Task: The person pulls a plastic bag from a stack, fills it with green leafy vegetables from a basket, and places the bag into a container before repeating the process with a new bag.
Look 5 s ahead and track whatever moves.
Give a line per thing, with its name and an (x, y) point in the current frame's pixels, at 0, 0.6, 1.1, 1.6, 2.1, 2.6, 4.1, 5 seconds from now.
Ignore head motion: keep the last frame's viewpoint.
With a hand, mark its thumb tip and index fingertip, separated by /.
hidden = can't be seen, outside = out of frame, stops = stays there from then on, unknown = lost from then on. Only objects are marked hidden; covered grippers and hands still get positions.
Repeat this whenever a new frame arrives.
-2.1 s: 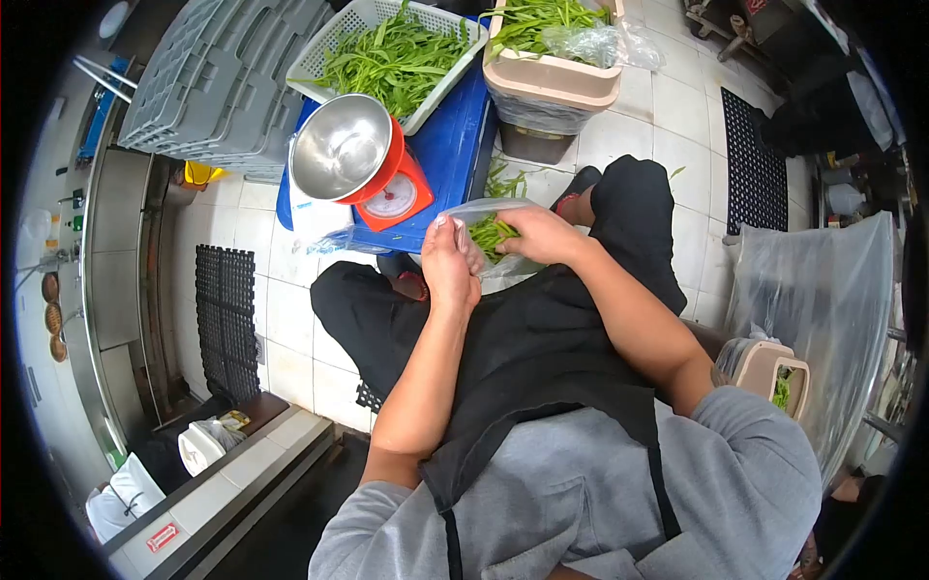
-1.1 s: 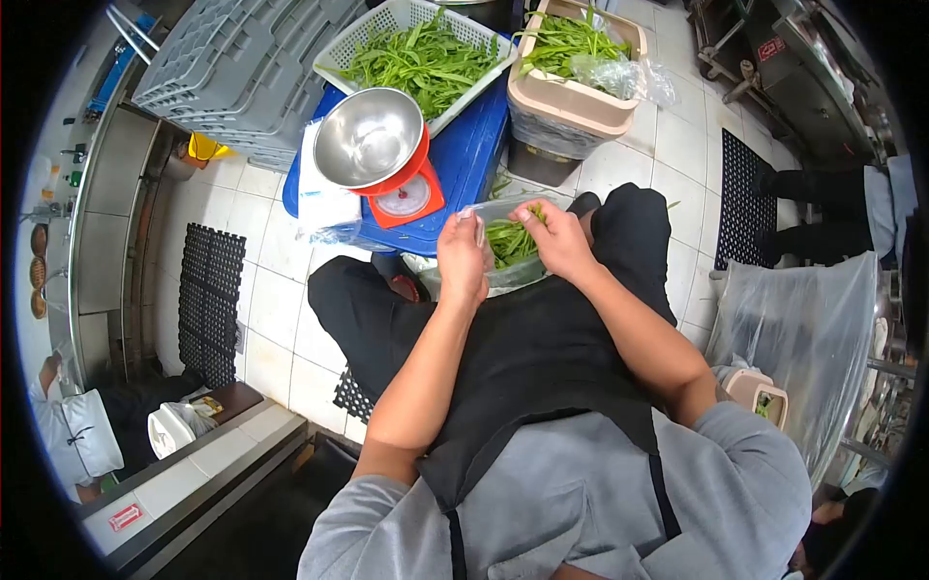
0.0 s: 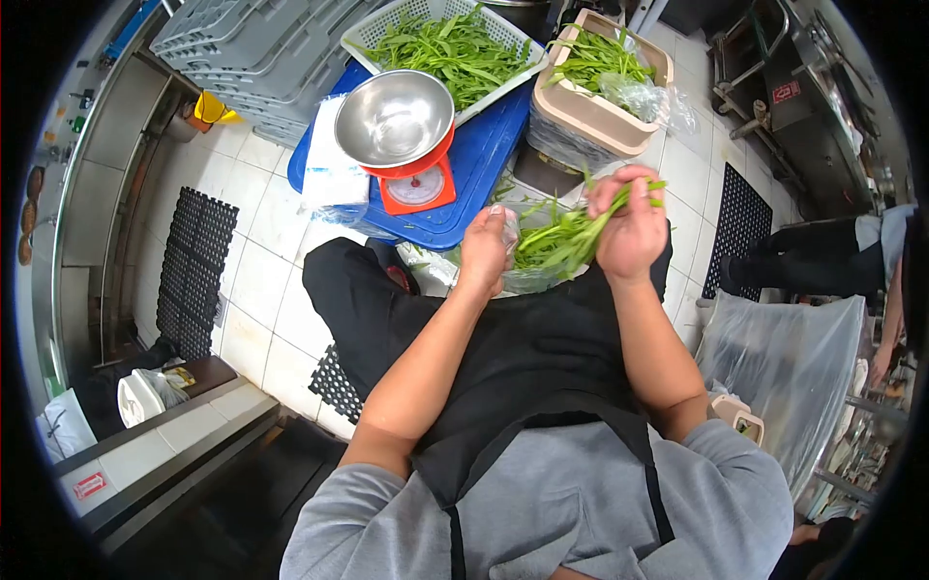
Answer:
clear plastic bag of greens: (534, 255) (532, 236) (526, 224) (530, 239) (523, 262) (515, 275) (552, 251) (461, 41)
handful of leafy green stalks: (578, 232) (601, 125) (460, 18) hidden hidden hidden hidden hidden
left hand: (498, 208)/(512, 217) (485, 201)/(499, 209) (485, 195)/(498, 204) (494, 191)/(511, 202) (523, 224)/(528, 241) (474, 220)/(490, 233) (572, 295)/(570, 239) outside
right hand: (641, 181)/(619, 173) (666, 44)/(654, 38) outside (545, 222)/(536, 210) (496, 254)/(493, 244) (544, 343)/(557, 314) (610, 206)/(606, 224) (581, 147)/(563, 166)

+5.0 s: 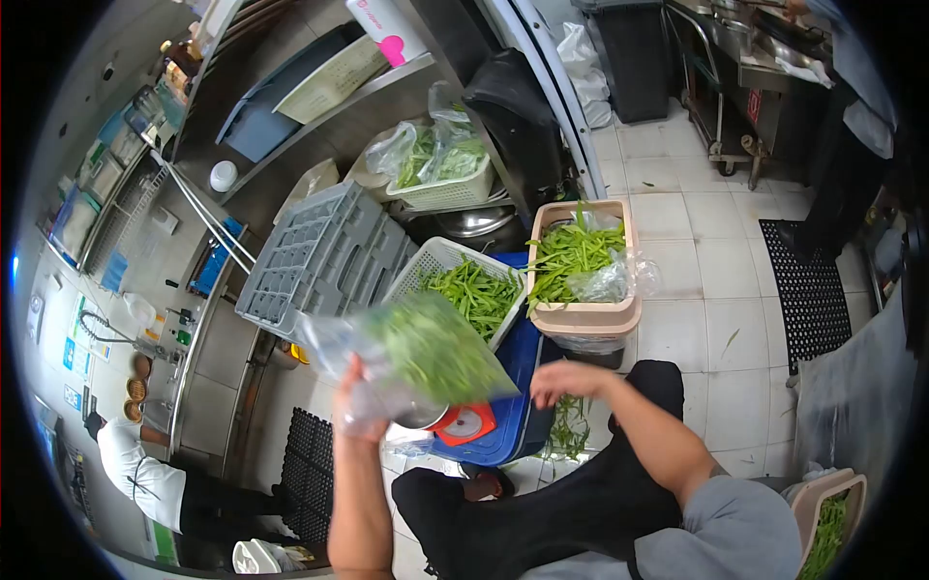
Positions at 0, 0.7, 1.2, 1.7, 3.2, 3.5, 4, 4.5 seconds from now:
clear plastic bag of greens: (414, 355) (438, 141) (422, 163) stops
left hand: (353, 353)/(383, 337) (430, 125)/(439, 127) (349, 238)/(349, 245) (399, 454)/(392, 462) (387, 441)/(392, 436) stops
right hand: (537, 383)/(537, 397) (524, 421)/(543, 424) (534, 432)/(553, 431) (463, 485)/(462, 482) (392, 434)/(398, 430) stops

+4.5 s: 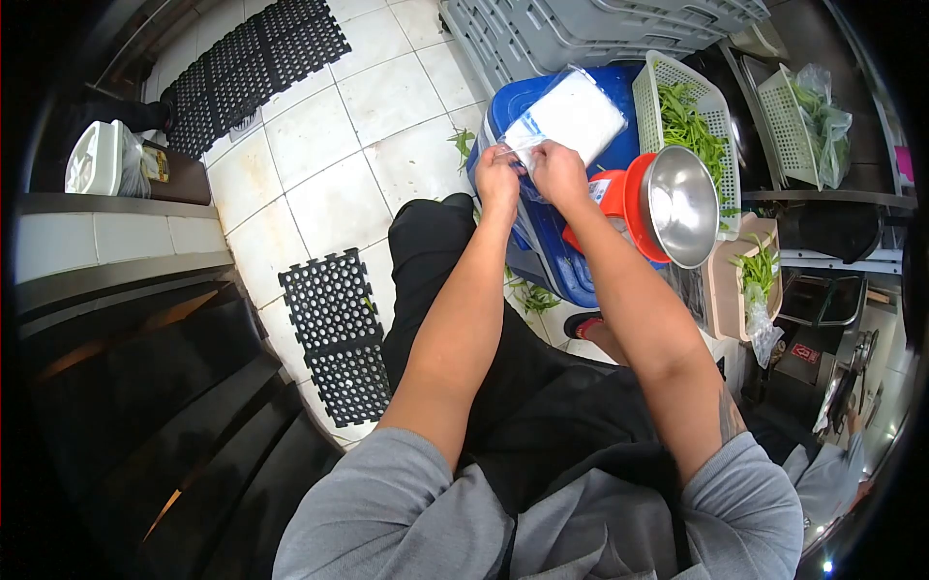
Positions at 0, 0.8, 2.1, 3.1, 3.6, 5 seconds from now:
empty clear plastic bag: (563, 123) (614, 246) (673, 400) (701, 410) (690, 371) (669, 367)
left hand: (500, 148)/(512, 149) (500, 160)/(508, 159) (684, 358)/(684, 323) (703, 423)/(702, 403) (672, 389)/(657, 393) (655, 379)/(649, 386)
right hand: (540, 154)/(537, 153) (694, 283)/(681, 278) (690, 436)/(682, 379) (703, 409)/(690, 422) (694, 389)/(678, 397) (660, 401)/(650, 408)

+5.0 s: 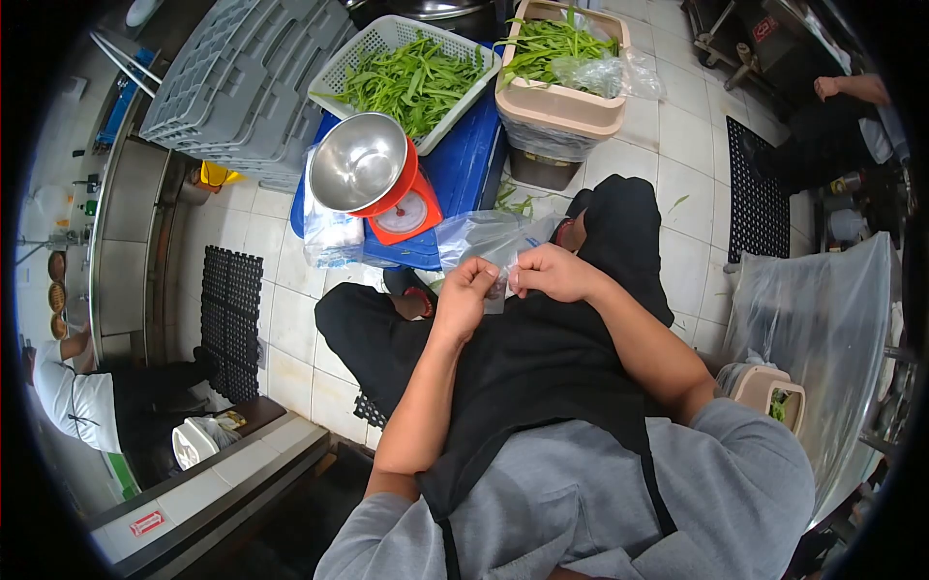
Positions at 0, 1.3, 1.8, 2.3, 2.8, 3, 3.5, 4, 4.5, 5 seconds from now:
empty clear plastic bag: (491, 246) (466, 254) (464, 271) (468, 280) (477, 269) (478, 252) (489, 280) stops
bunch of leafy greens: hidden hidden hidden hidden hidden hidden hidden (326, 86) (288, 58) (345, 73)
left hand: (494, 267)/(498, 277) (440, 257)/(442, 261) (433, 305)/(435, 304) (441, 299)/(438, 301) (434, 302)/(442, 279) (433, 299)/(450, 267) (457, 301)/(471, 284) (464, 297)/(483, 292) (466, 301)/(485, 297) (473, 300)/(481, 302)
right hand: (511, 280)/(518, 293) (477, 270)/(467, 239) (510, 241)/(506, 235) (511, 229)/(506, 231) (536, 253)/(515, 236) (547, 243)/(521, 216) (504, 178)/(496, 166) (317, 94)/(317, 88) (271, 35)/(268, 38) (335, 73)/(338, 71)

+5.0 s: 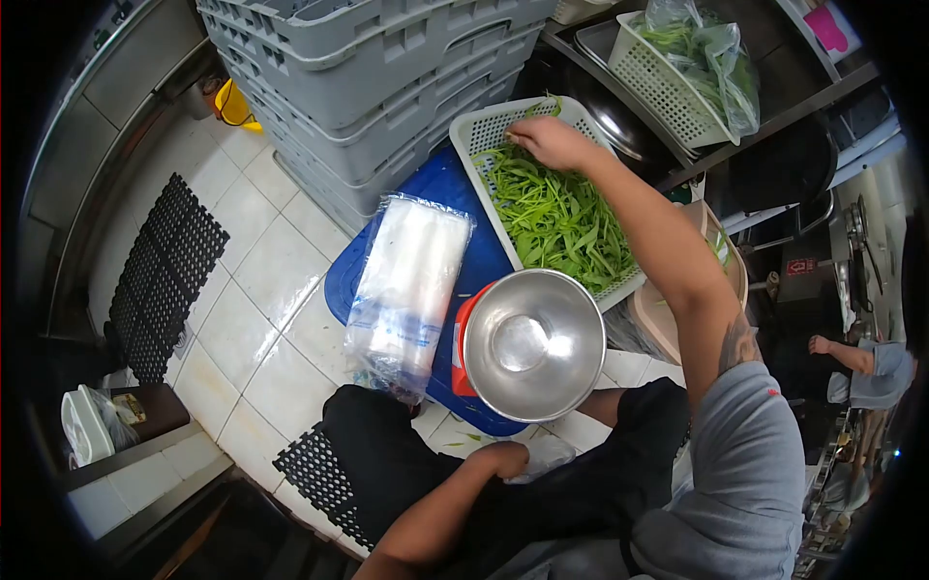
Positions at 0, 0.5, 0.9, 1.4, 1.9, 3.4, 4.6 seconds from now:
bunch of leafy greens: (523, 151) (516, 148) (568, 118) (574, 171) (603, 176) (604, 175) (604, 165)
right hand: (514, 141)/(511, 137) (511, 139)/(502, 133) (554, 101)/(541, 93) (577, 175)/(576, 169) (604, 178)/(616, 176) (607, 172)/(590, 159) (585, 149)/(600, 148)

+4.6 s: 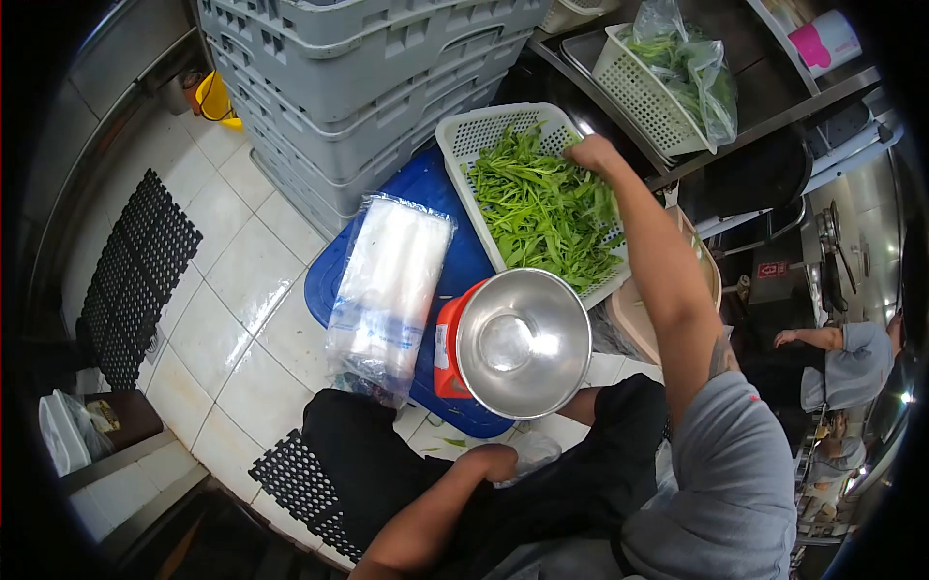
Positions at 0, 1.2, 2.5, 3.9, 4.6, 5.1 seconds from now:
bunch of leafy greens: (584, 171) (593, 121) (508, 159) (555, 171) (535, 185) (531, 195)
right hand: (567, 155)/(580, 154) (619, 80)/(626, 68) (513, 193)/(493, 180) (561, 183)/(545, 147) (522, 218)/(513, 157) (535, 231)/(496, 172)

